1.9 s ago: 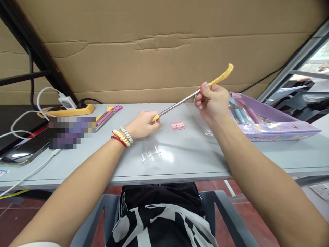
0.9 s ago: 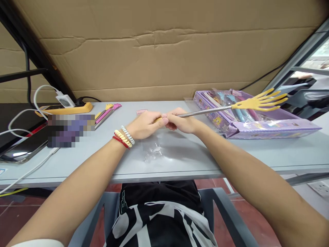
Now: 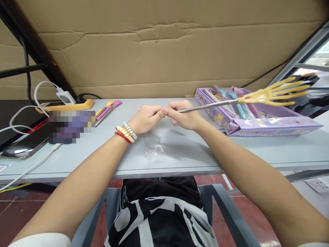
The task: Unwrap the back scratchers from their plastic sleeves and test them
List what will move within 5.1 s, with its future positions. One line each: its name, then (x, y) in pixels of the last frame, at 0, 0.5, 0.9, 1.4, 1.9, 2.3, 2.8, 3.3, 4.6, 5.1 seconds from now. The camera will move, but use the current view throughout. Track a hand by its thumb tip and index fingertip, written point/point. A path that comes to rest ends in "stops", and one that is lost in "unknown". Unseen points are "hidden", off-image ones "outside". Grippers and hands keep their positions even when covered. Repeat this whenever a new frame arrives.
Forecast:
yellow telescopic back scratcher: (229, 102) (193, 63) (209, 71) (216, 72) (220, 73) (224, 72) (223, 75) (223, 72) (230, 69) (235, 68)
yellow back scratcher handle: (157, 107) (154, 103) (162, 107) (161, 114) (163, 116) (163, 114) (166, 113) (167, 114) (165, 115) (168, 112)
left hand: (171, 109)/(159, 122) (157, 105)/(156, 111) (166, 111)/(167, 113) (174, 120)/(164, 120) (174, 120)/(162, 122) (174, 117)/(165, 122) (177, 116)/(168, 116) (179, 122)/(173, 120) (178, 121)/(167, 121) (180, 117)/(168, 119)
right hand: (163, 111)/(172, 118) (156, 79)/(164, 93) (171, 78)/(180, 96) (166, 81)/(180, 100) (165, 95)/(184, 100) (169, 93)/(187, 97) (173, 91)/(191, 98) (175, 86)/(192, 96) (169, 86)/(189, 99) (177, 87)/(196, 97)

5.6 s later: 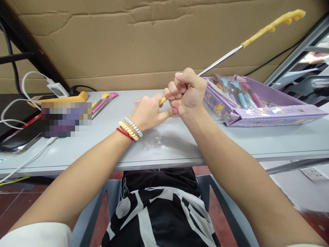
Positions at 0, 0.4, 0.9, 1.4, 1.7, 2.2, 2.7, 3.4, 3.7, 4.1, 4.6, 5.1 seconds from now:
yellow telescopic back scratcher: (230, 55) (212, 41) (219, 50) (236, 40) (246, 38) (231, 43) (231, 51) (237, 48) (243, 40) (237, 44) (243, 44) (244, 42)
left hand: (180, 112)/(162, 109) (180, 115)/(163, 106) (180, 111)/(162, 112) (180, 106)/(163, 112) (184, 104)/(163, 111) (181, 112)/(162, 109) (178, 112)/(159, 110) (181, 105)/(162, 110) (180, 110)/(165, 110) (176, 110)/(170, 109) (183, 110)/(160, 113) (186, 110)/(169, 107)
right hand: (174, 68)/(190, 85) (164, 76)/(178, 82) (166, 64)/(188, 88) (171, 65)/(196, 82) (177, 58)/(202, 78) (175, 68)/(189, 83) (164, 76)/(187, 91) (171, 69)/(199, 82) (167, 71)/(192, 86) (163, 73)/(189, 87) (164, 68)/(192, 87) (171, 66)/(194, 84)

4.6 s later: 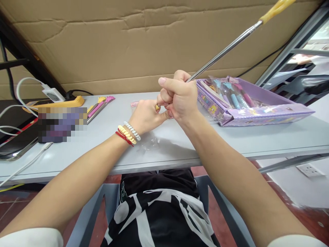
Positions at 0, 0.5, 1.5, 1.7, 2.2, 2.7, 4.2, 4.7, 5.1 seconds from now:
yellow telescopic back scratcher: (228, 49) (228, 47) (229, 50) (220, 43) (221, 80) (231, 101) (231, 88) (237, 80) (236, 82)
yellow back scratcher handle: (157, 108) (157, 107) (154, 109) (150, 104) (149, 107) (147, 109) hidden (150, 112) (146, 109)
left hand: (177, 112)/(154, 115) (180, 112)/(164, 110) (172, 113)/(154, 114) (157, 104)/(153, 109) (156, 108)/(154, 111) (155, 110)/(147, 113) (158, 108)/(158, 114) (161, 109)/(161, 116) (162, 111)/(158, 117)
right hand: (155, 73)/(184, 89) (162, 70)/(186, 87) (181, 51)/(188, 84) (178, 45)/(182, 82) (154, 91)/(158, 102) (150, 103)/(161, 115) (152, 97)/(160, 115) (155, 103)/(160, 115) (159, 104)/(164, 115)

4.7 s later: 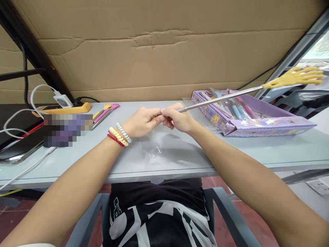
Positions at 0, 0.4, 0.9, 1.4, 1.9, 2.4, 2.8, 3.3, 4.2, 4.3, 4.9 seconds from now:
yellow telescopic back scratcher: (239, 93) (238, 94) (233, 85) (234, 91) (239, 97) (239, 90) (237, 103) (240, 92) (249, 50) (255, 52) (211, 40)
yellow back scratcher handle: (155, 120) (151, 117) (138, 127) (142, 119) (145, 112) (145, 113) (147, 115) (149, 116) (131, 103) (129, 97) (103, 114)
left hand: (166, 118)/(166, 124) (167, 119)/(163, 124) (159, 118)/(151, 127) (163, 113)/(154, 122) (159, 110)/(145, 118) (157, 113)/(150, 119) (156, 114)/(154, 119) (159, 116)/(158, 122) (138, 100)/(135, 111) (133, 97)/(131, 108) (114, 112)/(110, 110)
right hand: (160, 111)/(165, 123) (164, 113)/(169, 123) (164, 112)/(165, 122) (168, 108)/(166, 115) (167, 105)/(166, 113) (167, 106)/(166, 114) (160, 102)/(160, 121) (163, 110)/(162, 121) (176, 101)/(173, 98) (175, 101)/(173, 97) (185, 77)/(181, 94)

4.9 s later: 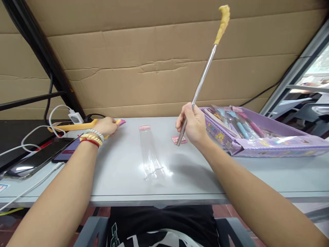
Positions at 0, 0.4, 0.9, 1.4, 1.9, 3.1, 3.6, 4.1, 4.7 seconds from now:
yellow telescopic back scratcher: (207, 71) (200, 91) (172, 120) (168, 131) (167, 135) (129, 128) (126, 131) stops
yellow back scratcher handle: (109, 130) (158, 130) (128, 123) (144, 128) (147, 134) hidden hidden hidden hidden
left hand: (120, 128)/(117, 127) (172, 132)/(159, 138) (139, 131)/(136, 134) (153, 135)/(144, 136) (157, 141)/(143, 138) (129, 134)/(127, 128) (133, 130)/(124, 126) (126, 132)/(122, 127) (126, 130)/(121, 125)
right hand: (186, 100)/(182, 114) (168, 111)/(167, 127) (209, 90)/(205, 102) (184, 100)/(181, 121) (173, 126)/(179, 126) (162, 123)/(167, 127) (157, 133)/(161, 137) (156, 139)/(161, 141) (156, 143)/(161, 144)

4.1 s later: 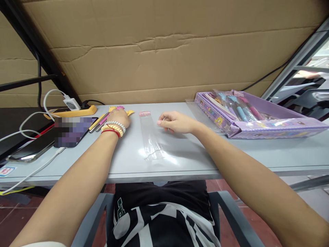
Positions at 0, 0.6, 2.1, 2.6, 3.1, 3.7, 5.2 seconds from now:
yellow telescopic back scratcher: (124, 117) (125, 116) (119, 114) (119, 113) (119, 112) (117, 116) (117, 116)
clear plastic sleeve with pink header: (150, 137) (150, 137) (150, 137) (150, 137) (150, 137) (151, 137) (184, 157)
left hand: (125, 118)/(121, 113) (125, 116)/(119, 112) (120, 113)/(112, 112) unknown
right hand: (156, 123)/(160, 125) (156, 127)/(161, 129) (157, 131)/(162, 132) (157, 131)/(162, 132) (159, 130)/(164, 131) (160, 131)/(164, 130) (160, 126)/(158, 119)

